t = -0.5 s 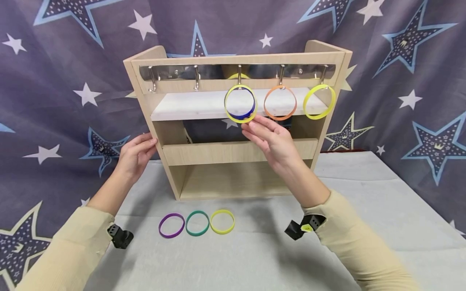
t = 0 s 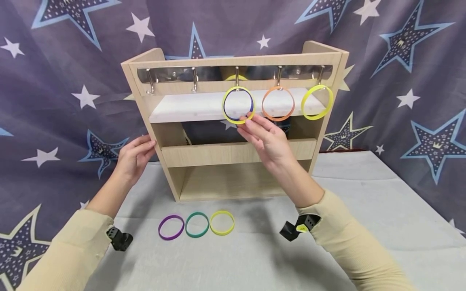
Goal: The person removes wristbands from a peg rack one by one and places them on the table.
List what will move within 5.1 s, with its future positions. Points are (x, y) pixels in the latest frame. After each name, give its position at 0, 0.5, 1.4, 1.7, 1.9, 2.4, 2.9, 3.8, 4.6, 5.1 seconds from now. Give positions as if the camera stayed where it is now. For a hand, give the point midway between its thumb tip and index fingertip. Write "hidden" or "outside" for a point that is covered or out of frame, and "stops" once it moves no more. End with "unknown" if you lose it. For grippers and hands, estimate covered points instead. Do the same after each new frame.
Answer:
yellow wristband: (238, 105) (238, 101) (225, 132) (221, 147) (220, 156) (221, 169) (226, 181) (239, 204) (246, 219) (247, 222)
right hand: (243, 120) (246, 114) (234, 131) (229, 144) (228, 153) (231, 163) (234, 175) (245, 198) (251, 210) (251, 215)

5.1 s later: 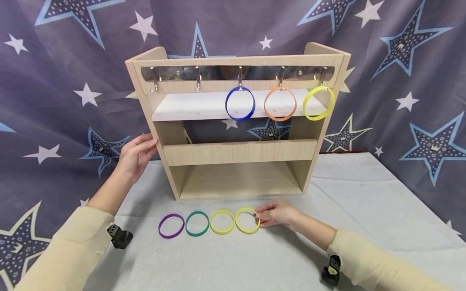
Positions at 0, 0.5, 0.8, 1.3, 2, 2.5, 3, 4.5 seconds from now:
right hand: (251, 214) (253, 212) (253, 209) (252, 194) (247, 162) (242, 144) (242, 127) (243, 112)

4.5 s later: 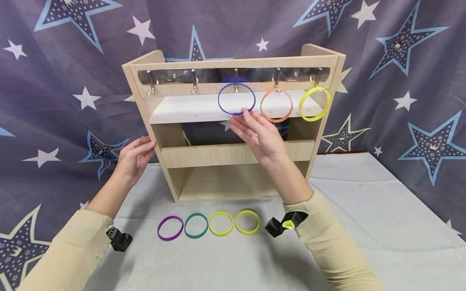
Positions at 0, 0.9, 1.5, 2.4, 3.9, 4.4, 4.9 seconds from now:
blue wristband: (237, 99) (225, 128) (220, 148) (232, 170) (262, 201) (270, 210) (271, 218)
right hand: (239, 113) (234, 126) (229, 148) (239, 165) (267, 198) (274, 207) (274, 213)

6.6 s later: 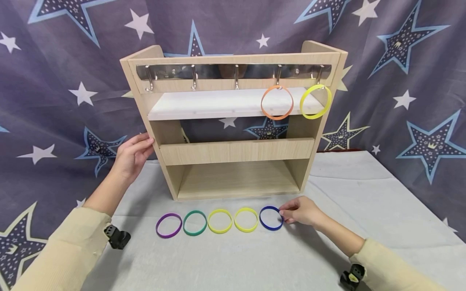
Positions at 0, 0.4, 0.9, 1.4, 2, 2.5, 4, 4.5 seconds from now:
right hand: (275, 213) (276, 206) (271, 190) (274, 172) (275, 148) (275, 132) (279, 110) (279, 108)

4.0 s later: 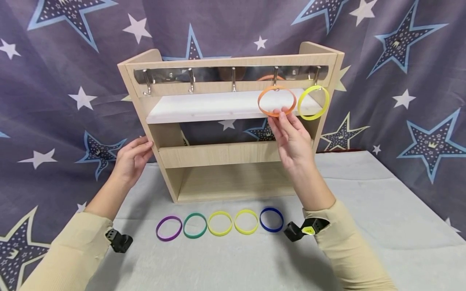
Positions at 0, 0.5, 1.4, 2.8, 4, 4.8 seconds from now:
orange wristband: (277, 101) (273, 108) (260, 137) (262, 182) (280, 198) (293, 210)
right hand: (276, 111) (276, 110) (267, 134) (266, 175) (283, 192) (293, 203)

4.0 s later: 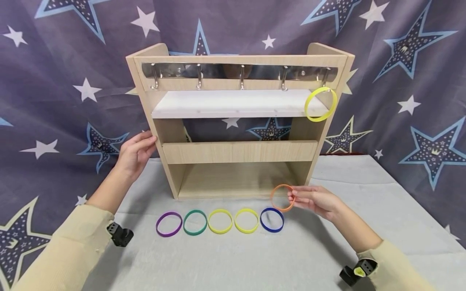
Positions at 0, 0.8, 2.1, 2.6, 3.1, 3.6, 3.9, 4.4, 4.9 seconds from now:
orange wristband: (282, 198) (294, 210) (296, 217) stops
right hand: (285, 193) (295, 203) (296, 209) (296, 208) (297, 206) (301, 192) (305, 180) (308, 168) (308, 154)

